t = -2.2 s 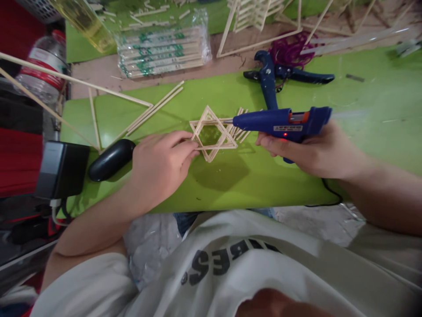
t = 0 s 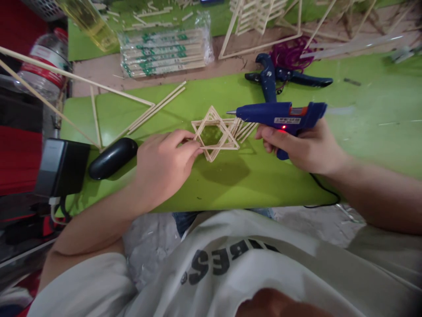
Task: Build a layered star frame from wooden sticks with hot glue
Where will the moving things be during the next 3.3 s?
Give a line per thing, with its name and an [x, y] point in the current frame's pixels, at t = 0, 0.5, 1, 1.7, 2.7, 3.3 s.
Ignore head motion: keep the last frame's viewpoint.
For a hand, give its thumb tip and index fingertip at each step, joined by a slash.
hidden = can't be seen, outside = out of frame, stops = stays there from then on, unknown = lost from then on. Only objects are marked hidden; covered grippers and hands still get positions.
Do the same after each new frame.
blue hot glue gun: [284, 117] [301, 103] [284, 135] [283, 156] stops
small wooden stick triangle: [215, 134] [217, 125] [230, 115] [205, 96] [207, 99] [205, 100]
left hand: [197, 148]/[198, 150] [197, 144]/[200, 144] [198, 144]/[201, 143] [200, 135]/[201, 145] [202, 136]/[205, 149] [204, 143]/[202, 151]
right hand: [259, 130]/[262, 139] [273, 117]/[271, 125] [257, 153]/[251, 151] [253, 169]/[257, 172] [253, 174]/[272, 174] [253, 173]/[272, 174]

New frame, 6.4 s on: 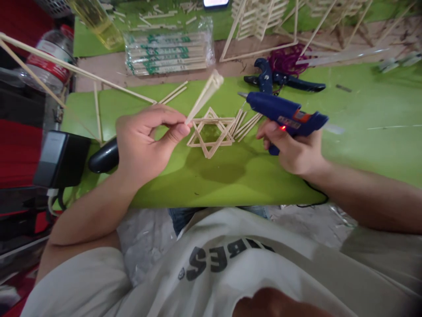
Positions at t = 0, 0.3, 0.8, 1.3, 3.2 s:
blue hot glue gun: [285, 114] [334, 73] [305, 93] [305, 93] [276, 152]
small wooden stick triangle: [206, 95] [210, 124] [212, 134] [212, 133] [202, 92]
left hand: [193, 127]/[191, 127] [196, 147]/[198, 144] [199, 150]/[199, 157] [193, 147]/[194, 152] [199, 138]/[198, 142]
right hand: [269, 117]/[268, 128] [308, 75]/[294, 105] [282, 95]/[277, 120] [283, 97]/[276, 120] [248, 176]/[242, 172]

